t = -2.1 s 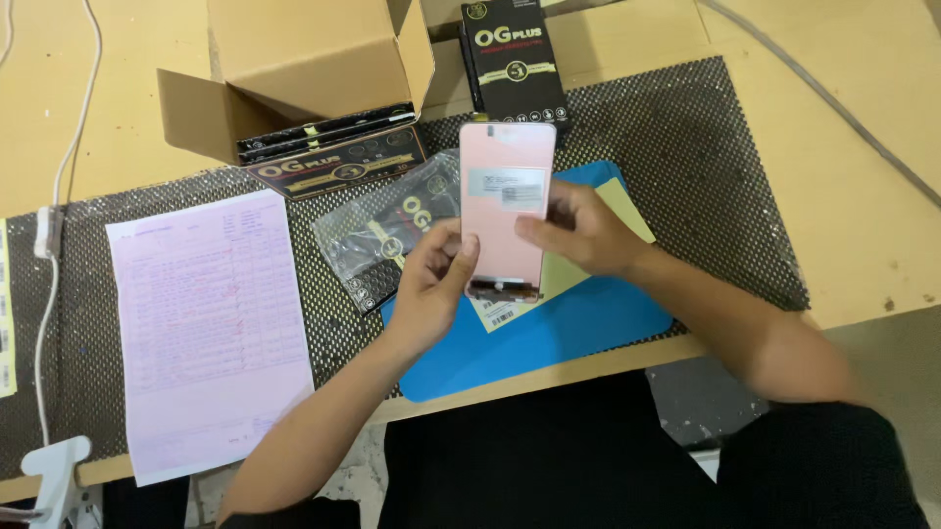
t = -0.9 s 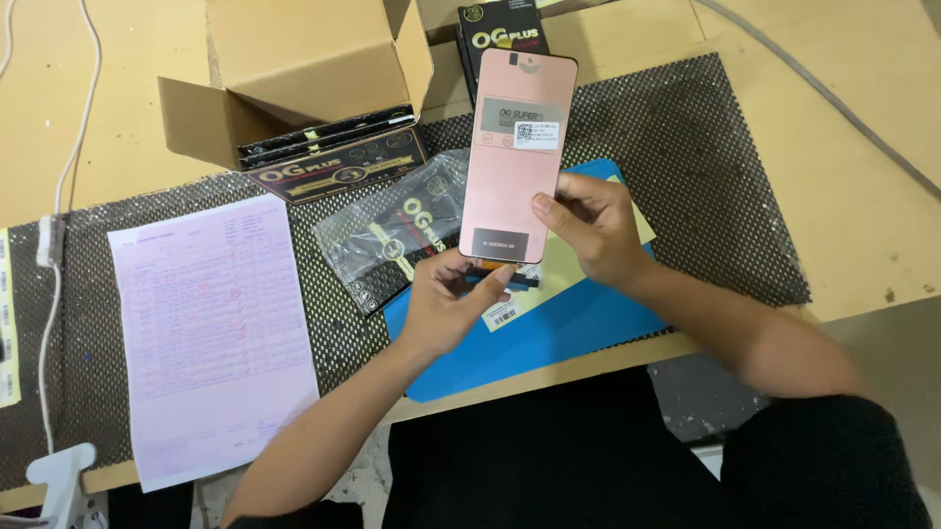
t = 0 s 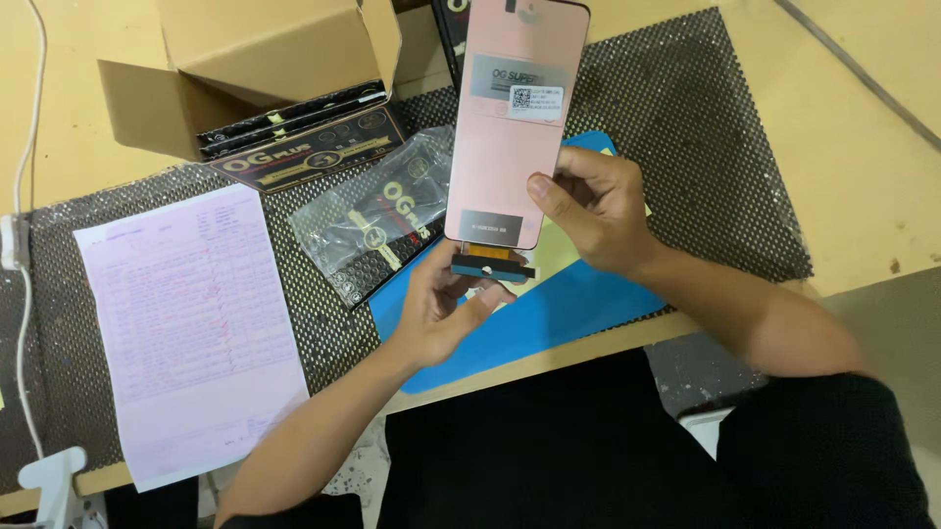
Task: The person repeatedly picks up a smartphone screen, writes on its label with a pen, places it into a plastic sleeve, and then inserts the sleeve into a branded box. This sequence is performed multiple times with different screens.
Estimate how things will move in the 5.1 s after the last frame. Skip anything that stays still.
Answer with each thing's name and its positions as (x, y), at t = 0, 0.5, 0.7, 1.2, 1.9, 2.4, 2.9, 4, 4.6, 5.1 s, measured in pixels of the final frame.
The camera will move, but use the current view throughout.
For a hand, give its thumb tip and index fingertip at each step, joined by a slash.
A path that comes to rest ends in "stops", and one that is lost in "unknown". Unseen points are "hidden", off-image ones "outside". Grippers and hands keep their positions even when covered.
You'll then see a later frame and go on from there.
pink-backed phone screen: (512, 125) (468, 152) (471, 151) (474, 163) (469, 162) (447, 182) (402, 196) (408, 201) (414, 203) (454, 224)
white barcode sticker: hidden hidden hidden hidden hidden hidden hidden hidden (526, 249) (482, 254)
left hand: (505, 288)/(506, 237) (479, 261)/(468, 236) (479, 260)/(467, 232) (470, 260)/(461, 212) (465, 245)/(455, 183) (470, 247)/(438, 179) (423, 225)/(364, 163) (380, 218)/(379, 165) (387, 208)/(407, 175) (414, 222)/(410, 181)
right hand: (533, 175)/(520, 187) (515, 257)/(477, 210) (512, 264)/(474, 213) (513, 213)/(508, 241) (513, 210)/(506, 240) (504, 214)/(481, 220) (524, 255)/(537, 246) (527, 265)/(538, 241) (538, 248)/(544, 246) (497, 248)/(497, 239)

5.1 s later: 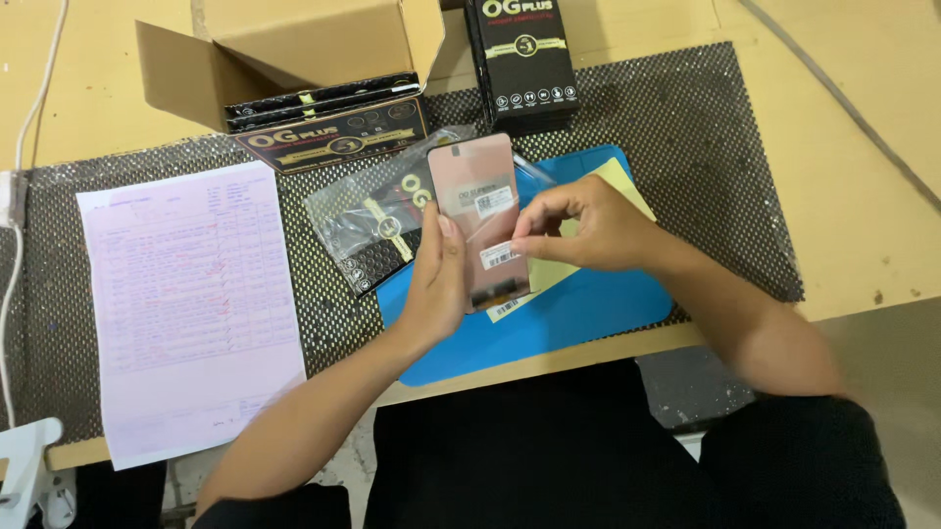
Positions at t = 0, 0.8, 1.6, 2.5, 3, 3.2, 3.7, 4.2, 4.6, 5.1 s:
pink-backed phone screen: (481, 220) (496, 226) (460, 204) (468, 221) stops
clear and black pen: (538, 172) hidden (546, 175) (572, 195) (571, 197) (569, 196) (569, 194) (570, 194) (568, 198) (536, 180)
white barcode sticker: (500, 254) (515, 246) (480, 219) (483, 228) stops
left hand: (446, 214)/(439, 176) (457, 249)/(458, 200) (433, 208)/(432, 174) (440, 206)/(426, 189) (437, 204)/(424, 195) (438, 203)/(422, 198) (437, 204)/(428, 194) (438, 204)/(428, 197) (436, 206)/(430, 195) (465, 210)/(440, 184)
right hand: (515, 250)/(516, 241) (489, 258)/(512, 171) (580, 213)/(572, 193) (504, 203)/(528, 207) (503, 203)/(526, 212) (504, 200)/(526, 209) (504, 198)/(526, 208) (507, 196)/(526, 208) (508, 197)/(529, 210) (535, 194)/(554, 167)

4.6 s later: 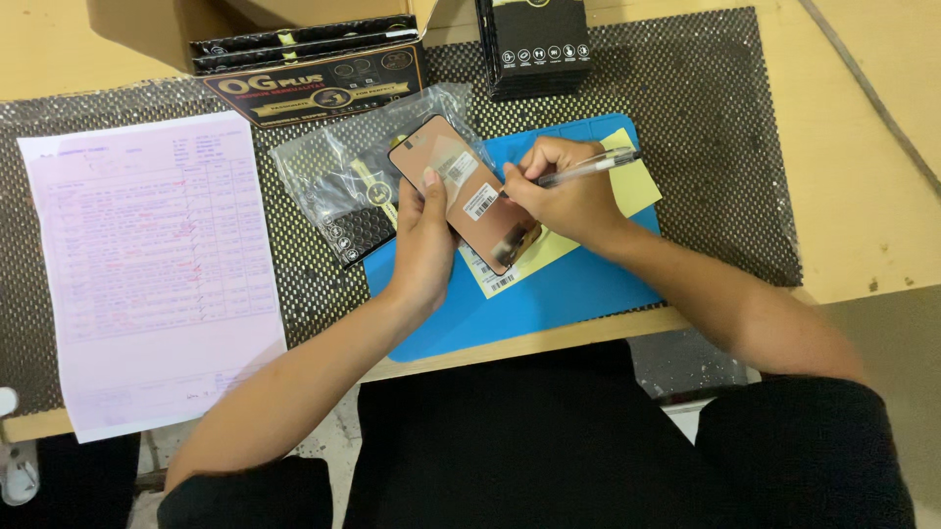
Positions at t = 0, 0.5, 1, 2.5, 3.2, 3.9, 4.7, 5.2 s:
pink-backed phone screen: (465, 194) (466, 187) (532, 198) (538, 128) (504, 150) (523, 123) (531, 126) (526, 140)
clear plastic sleeve: (346, 165) (346, 165) (346, 165) (471, 305) (516, 124) (541, 96) (564, 122) (566, 121)
clear and black pen: (573, 172) (551, 148) hidden (626, 169) stops
white barcode sticker: (481, 203) (483, 199) (535, 221) (532, 150) (490, 181) (509, 144) hidden hidden
left hand: (431, 174)/(423, 161) (463, 180)/(436, 149) (480, 195)/(478, 140) (498, 213)/(473, 204) (486, 193)/(481, 171) (440, 156)/(402, 105) (404, 124)/(420, 123) (446, 155)/(458, 110)
right hand: (508, 167)/(530, 183) (537, 165)/(559, 136) (555, 130)/(536, 92) (592, 76)/(593, 37) (578, 99)/(569, 75) (628, 70)/(623, 65) (605, 98)/(607, 92) (605, 92)/(585, 49)

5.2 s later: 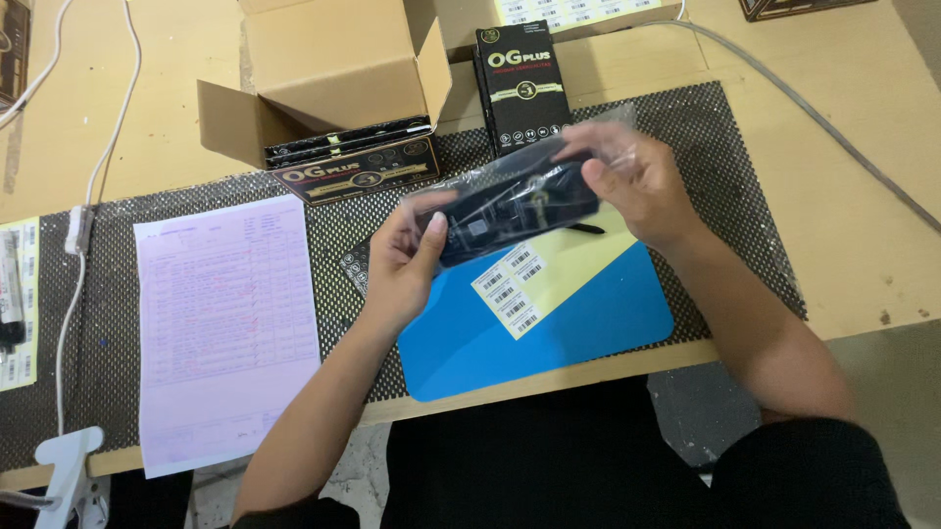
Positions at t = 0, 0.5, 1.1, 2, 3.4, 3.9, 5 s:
pink-backed phone screen: (518, 206) (522, 202) (532, 222) (545, 253) (519, 257) (505, 263) (598, 136)
clear plastic sleeve: (522, 191) (528, 191) (534, 207) (563, 246) (521, 248) (505, 266) (607, 136)
black OG Plus screen box: (365, 262) (365, 262) (365, 262) (365, 262) (365, 262) (365, 262) (463, 235)
left hand: (454, 220)/(463, 186) (455, 225)/(462, 195) (458, 223)/(467, 196) (445, 237)/(452, 247) (523, 273)/(530, 260) (511, 260)/(520, 256) (522, 255)/(449, 188)
right hand: (575, 166)/(559, 135) (600, 153)/(592, 149) (620, 183)/(600, 120) (645, 196)/(618, 209) (545, 186)/(530, 164) (542, 271)/(494, 216) (560, 198)/(547, 218)

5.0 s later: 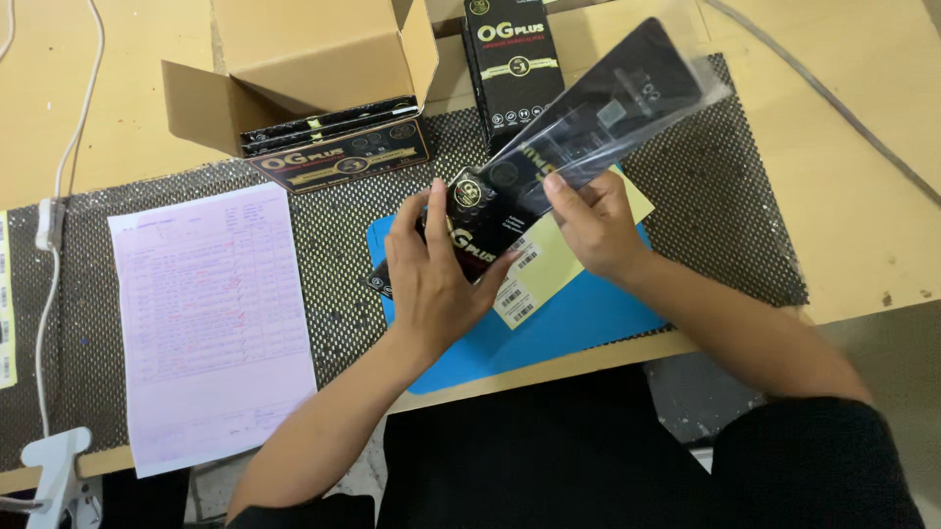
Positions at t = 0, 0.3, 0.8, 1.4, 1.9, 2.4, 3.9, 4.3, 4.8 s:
pink-backed phone screen: (595, 118) (553, 127) (505, 186) hidden hidden hidden hidden hidden hidden
clear plastic sleeve: (606, 118) (561, 127) (508, 186) hidden hidden hidden hidden hidden hidden
black OG Plus screen box: (453, 235) (443, 237) (439, 234) (437, 202) (331, 122) (359, 110) hidden hidden hidden
black OG Plus screen box: (518, 63) (518, 63) (518, 63) (518, 63) (518, 63) (555, 35) (425, 219) (414, 237) (414, 237)
pink-backed phone screen: hidden hidden hidden hidden hidden hidden (619, 110) (542, 199) (523, 146)
left hand: (517, 247)/(438, 179) (504, 244)/(431, 183) (498, 237)/(438, 177) (423, 211)/(409, 177) (357, 117)/(358, 92) (386, 145)/(339, 76) (493, 254)/(454, 167) (500, 247)/(504, 257) (518, 273)/(510, 231)
right hand: (556, 185)/(543, 205) (557, 209)/(552, 185) (511, 208)/(503, 191) (534, 197)/(518, 150) (550, 118)/(549, 91) (575, 124)/(601, 65) (695, 57)/(678, 44) (566, 171)/(536, 182) (542, 214)/(526, 213)

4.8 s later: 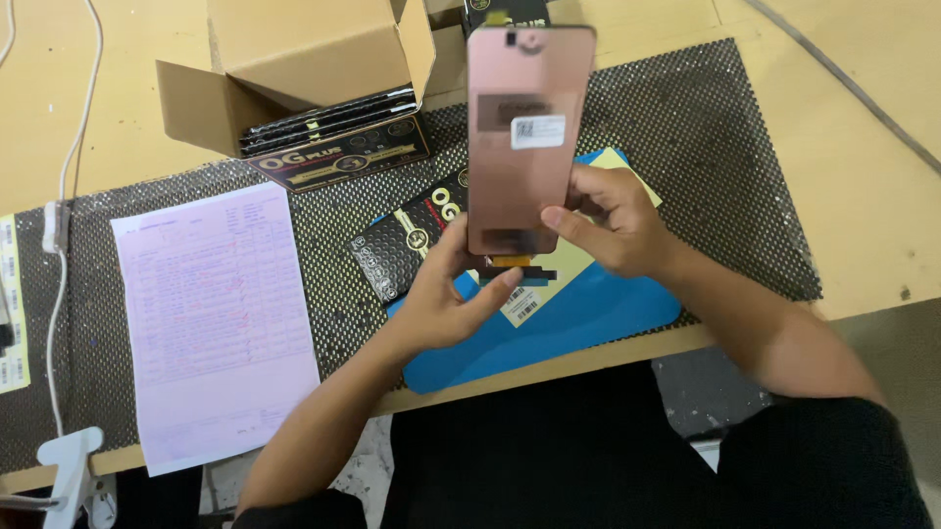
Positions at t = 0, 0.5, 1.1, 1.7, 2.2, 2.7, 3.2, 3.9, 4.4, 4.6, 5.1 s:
pink-backed phone screen: (523, 141) (538, 125) (526, 137) (545, 114) (543, 126) (542, 127) (540, 127) (528, 146) (490, 223) (506, 207) (466, 154)
left hand: (519, 271)/(511, 228) (479, 257)/(514, 261) (512, 268)/(515, 261) (496, 242)/(523, 257) (519, 256)/(533, 262) (530, 267)/(517, 243) (537, 276)/(493, 248) (522, 266)/(521, 248) (508, 272)/(496, 259) (501, 267)/(504, 253) (394, 208)/(396, 195)
right hand: (544, 210)/(528, 209) (556, 197)/(547, 198) (543, 202)/(529, 203) (556, 197)/(546, 194) (551, 203)/(541, 204) (538, 195)/(532, 200) (531, 209)/(531, 217) (537, 216)/(523, 209) (520, 233)/(529, 263) (524, 234)/(524, 269) (561, 143)/(566, 107)

